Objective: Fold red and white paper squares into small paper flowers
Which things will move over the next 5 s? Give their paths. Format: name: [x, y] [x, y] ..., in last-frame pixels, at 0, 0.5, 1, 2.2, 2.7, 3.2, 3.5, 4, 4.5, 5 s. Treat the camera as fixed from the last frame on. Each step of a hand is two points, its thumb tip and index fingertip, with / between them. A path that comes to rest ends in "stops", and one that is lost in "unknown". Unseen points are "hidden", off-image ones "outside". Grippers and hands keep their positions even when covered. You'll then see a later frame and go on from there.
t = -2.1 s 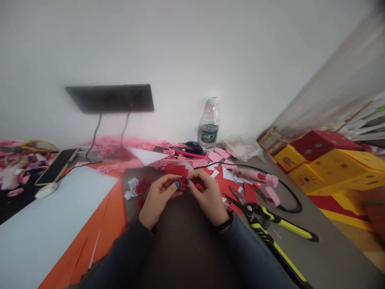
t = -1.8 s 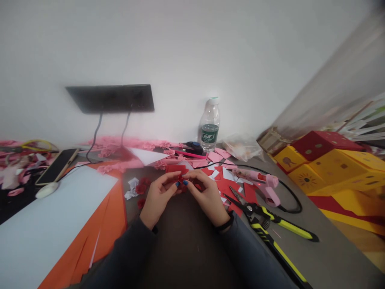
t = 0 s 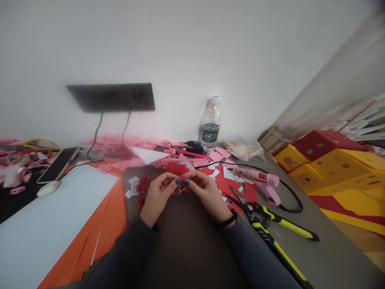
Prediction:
left hand: [181, 180]/[181, 182] [180, 180]/[181, 180] [180, 180]/[181, 180] [181, 181]/[181, 180] [179, 179]/[179, 175] [182, 183]/[181, 176] [183, 185]/[181, 179] [183, 182]/[182, 178] [180, 183]/[181, 181] [181, 187]/[180, 189]
right hand: [183, 181]/[183, 179] [185, 182]/[185, 180] [185, 182]/[184, 183] [183, 184]/[184, 187] [184, 182]/[185, 183] [186, 180]/[187, 181] [185, 180]/[186, 182] [187, 182]/[186, 186] [186, 184]/[185, 187] [185, 188]/[181, 195]

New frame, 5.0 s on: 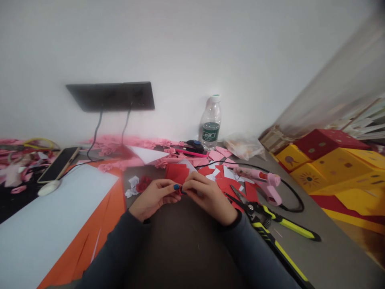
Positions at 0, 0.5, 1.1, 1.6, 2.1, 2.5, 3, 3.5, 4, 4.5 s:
small red paper flower: [180, 190] [181, 183] stops
left hand: [181, 186]/[180, 189] [179, 183]/[178, 176] [182, 183]/[179, 177] [185, 186]/[181, 180] [182, 185]/[180, 181] [183, 186]/[181, 175] [182, 186]/[180, 178] [179, 180]/[178, 180] [181, 181]/[179, 181] [184, 184]/[180, 187]
right hand: [185, 188]/[180, 195] [186, 182]/[185, 180] [185, 180]/[187, 182] [185, 181]/[187, 185] [189, 176]/[190, 177] [183, 181]/[187, 184] [185, 180]/[185, 180] [185, 181]/[185, 178] [185, 182]/[184, 179] [186, 178]/[187, 178]

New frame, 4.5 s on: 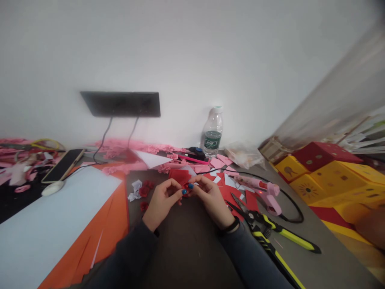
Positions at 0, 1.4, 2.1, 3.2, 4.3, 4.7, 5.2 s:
small red paper flower: [186, 189] [156, 202] [158, 200] hidden [154, 187] stops
red paper square: [180, 176] [180, 176] [180, 176] [186, 182] [187, 194] [192, 196] [195, 199]
left hand: [186, 190]/[182, 192] [151, 203]/[155, 198] [155, 201]/[151, 184] [174, 178]/[178, 175] [178, 184]/[180, 183] [183, 187]/[186, 187] [185, 190]/[187, 189]
right hand: [189, 184]/[189, 183] [190, 184]/[188, 183] [192, 179]/[192, 180] [190, 184]/[190, 172] [192, 182]/[193, 181] [193, 181]/[194, 185] [197, 174]/[191, 178]

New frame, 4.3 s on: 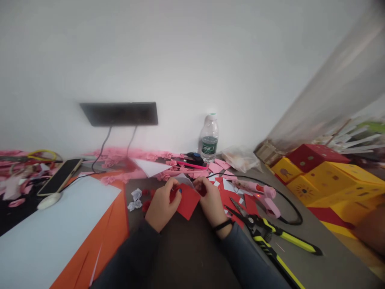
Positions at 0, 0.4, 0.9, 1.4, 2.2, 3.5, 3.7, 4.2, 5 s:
red paper square: [187, 201] [192, 203] [195, 206] [176, 186] hidden [174, 182] stops
white paper square: [183, 179] [180, 180] [189, 174] [205, 170] [181, 188] [185, 198] [184, 198] [185, 200] [186, 203]
left hand: [178, 191]/[180, 189] [183, 194]/[185, 193] [185, 197]/[187, 195] [167, 181]/[167, 179] [175, 179]/[170, 172] [191, 194]/[196, 194] [183, 189]/[188, 190] [188, 193]/[196, 199] [191, 195]/[197, 203]
right hand: [191, 189]/[192, 187] [192, 187]/[194, 191] [196, 180]/[190, 184] [211, 174]/[207, 176] [194, 196]/[185, 191] [187, 193]/[191, 200] [187, 192]/[192, 200] [184, 193]/[195, 199] [184, 195]/[196, 200]

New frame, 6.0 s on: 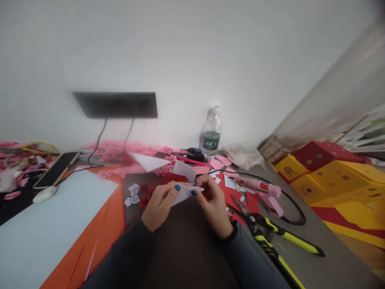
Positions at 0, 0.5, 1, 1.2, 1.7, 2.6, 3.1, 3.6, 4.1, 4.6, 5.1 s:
white paper square: [184, 193] [192, 196] [194, 197] [194, 197] [194, 197] [191, 198] [187, 193] [188, 195] [189, 192] [183, 189] [185, 188]
left hand: [180, 185]/[193, 184] [188, 190]/[196, 186] [189, 189]/[192, 191] [188, 190]/[192, 191] [188, 191]/[189, 193] [186, 187]/[187, 190] [181, 183]/[182, 185] [184, 184]/[183, 188] [182, 183]/[181, 188] [174, 179]/[174, 185] [177, 180]/[176, 186]
right hand: [193, 186]/[198, 188] [189, 190]/[194, 199] [190, 189]/[199, 202] [190, 190]/[198, 202] [188, 191]/[198, 202] [203, 183]/[198, 201] [194, 185]/[196, 201] [192, 186]/[195, 208] [182, 193]/[187, 210] [171, 221]/[176, 225] [180, 198]/[180, 214]

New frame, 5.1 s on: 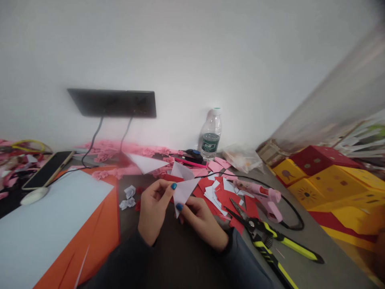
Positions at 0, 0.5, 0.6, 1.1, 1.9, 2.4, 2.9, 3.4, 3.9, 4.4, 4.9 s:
white paper square: [183, 192] [176, 187] [178, 188] [182, 199] [182, 197] [185, 195] [214, 175] [182, 192] [183, 185] [182, 189] [173, 185]
left hand: [174, 183]/[174, 189] [166, 178]/[166, 183] [169, 179]/[168, 185] [179, 185]/[177, 192] [174, 189]/[175, 191] [190, 202]/[188, 203] [178, 187]/[169, 197] [186, 194]/[183, 209] [177, 183]/[178, 198] [174, 185]/[176, 202] [183, 188]/[177, 193]
right hand: [177, 203]/[177, 218] [167, 226]/[174, 232] [178, 208]/[179, 223] [187, 192]/[189, 208] [189, 193]/[187, 215] [195, 189]/[195, 208] [223, 175]/[217, 192] [212, 176]/[208, 196] [193, 189]/[192, 204] [196, 191]/[193, 208] [188, 195]/[178, 212]

